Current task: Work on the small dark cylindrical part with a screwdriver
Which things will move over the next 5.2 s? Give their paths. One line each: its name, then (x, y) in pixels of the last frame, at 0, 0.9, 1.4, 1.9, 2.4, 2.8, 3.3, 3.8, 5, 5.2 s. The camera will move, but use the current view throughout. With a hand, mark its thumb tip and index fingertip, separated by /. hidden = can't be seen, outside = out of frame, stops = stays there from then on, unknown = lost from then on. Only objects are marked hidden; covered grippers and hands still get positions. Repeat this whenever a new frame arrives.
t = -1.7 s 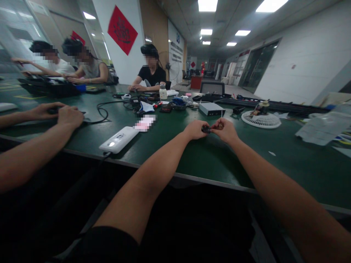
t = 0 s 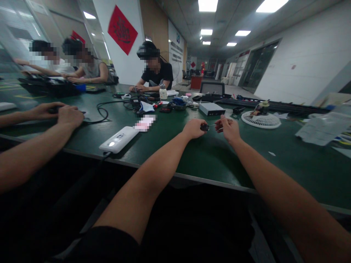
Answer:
right hand: (221, 113)/(217, 124) (223, 112)/(219, 123) (221, 113)/(218, 123) (220, 113)/(217, 125) (220, 114)/(217, 124) (215, 116)/(215, 126) (210, 135)/(215, 131) (210, 129)/(217, 125) (210, 132)/(215, 128) (210, 132)/(214, 127)

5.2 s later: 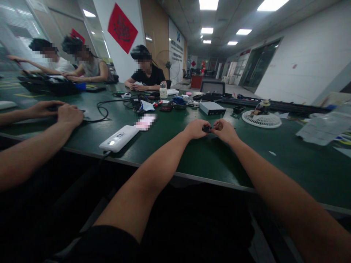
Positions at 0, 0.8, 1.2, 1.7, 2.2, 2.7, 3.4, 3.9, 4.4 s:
small dark cylindrical part: (206, 128) (201, 125) (200, 123) (202, 125) (202, 125) (200, 123) (204, 127) (205, 127) (200, 124)
thin screwdriver: (220, 122) (219, 123) (215, 125) (216, 128) (217, 126) (213, 128) (216, 126) stops
left hand: (208, 134)/(211, 128) (203, 128)/(204, 123) (201, 127)/(202, 122) (202, 129)/(205, 124) (203, 128)/(205, 124) (201, 127)/(201, 123) (207, 133)/(210, 128) (208, 132)/(211, 127) (201, 128)/(202, 122)
right hand: (210, 131)/(214, 127) (217, 126)/(217, 112) (215, 127)/(212, 125) (214, 129)/(210, 127) (215, 128)/(212, 127) (209, 131)/(210, 130) (211, 129)/(211, 129) (211, 128)/(214, 129) (213, 128)/(211, 127)

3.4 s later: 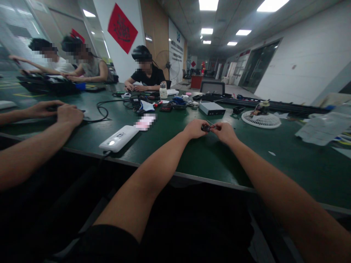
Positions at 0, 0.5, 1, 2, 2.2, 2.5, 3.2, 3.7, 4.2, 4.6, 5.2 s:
tiny black cap: (208, 129) hidden hidden hidden hidden (215, 137) (214, 136) (211, 127) (211, 128) (210, 128) hidden
left hand: (207, 133)/(210, 128) (207, 132)/(210, 127) (201, 128)/(202, 123) (202, 129)/(204, 125) (203, 128)/(206, 125) (202, 127)/(204, 123) (200, 126)/(201, 121) (205, 131)/(207, 126) (210, 133)/(211, 127) stops
right hand: (211, 129)/(210, 129) (210, 128)/(214, 129) (213, 128)/(210, 127) (212, 129)/(210, 128) (214, 130)/(211, 128) (214, 127)/(212, 127) (214, 134)/(217, 137) (212, 127)/(212, 127) stops

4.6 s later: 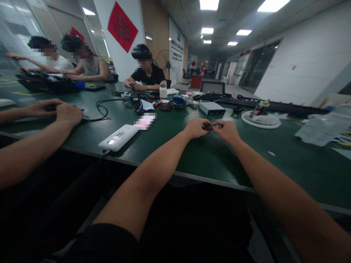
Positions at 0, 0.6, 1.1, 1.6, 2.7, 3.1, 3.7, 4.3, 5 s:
small dark cylindrical part: (206, 126) (205, 128) (202, 123) (201, 125) (201, 125) (202, 126) (201, 124) (200, 121) (198, 121)
thin screwdriver: (219, 124) (218, 123) (216, 126) (216, 128) (216, 128) (217, 128) (217, 128) (217, 126) (209, 132)
tiny black cap: (210, 128) hidden hidden hidden hidden hidden hidden (204, 136) (205, 136)
left hand: (209, 132)/(211, 127) (208, 133)/(211, 128) (203, 128)/(204, 123) (201, 128)/(204, 125) (202, 128)/(204, 125) (203, 129)/(205, 125) (202, 128)/(205, 124) (200, 125)/(201, 120) (199, 125)/(199, 121)
right hand: (212, 127)/(212, 126) (211, 129)/(213, 129) (214, 126)/(212, 124) (213, 129)/(210, 127) (213, 130)/(210, 129) (214, 129)/(211, 128) (213, 130)/(210, 129) (213, 128)/(211, 128) (205, 136)/(203, 135)

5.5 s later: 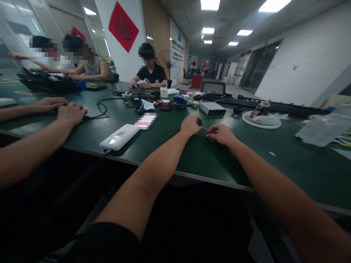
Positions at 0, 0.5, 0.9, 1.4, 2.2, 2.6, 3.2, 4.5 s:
small dark cylindrical part: (199, 122) (205, 127) (206, 127) (200, 123) (201, 125) stops
thin screwdriver: (212, 131) (218, 125) stops
tiny black cap: (207, 135) (210, 128) hidden hidden hidden hidden (210, 134) (210, 134)
left hand: (200, 126)/(201, 121) (207, 133)/(209, 127) (209, 134)/(211, 127) (201, 128)/(203, 122) (203, 129)/(205, 124) stops
right hand: (207, 136)/(208, 134) (212, 128)/(212, 126) (211, 130)/(213, 129) (213, 126)/(212, 126) (213, 128)/(212, 128) stops

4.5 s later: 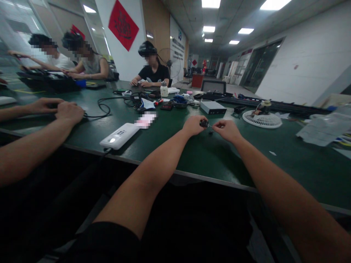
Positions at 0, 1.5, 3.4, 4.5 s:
right hand: (214, 128)/(212, 128) (222, 124)/(219, 123) (212, 130)/(219, 125) (222, 113)/(218, 123)

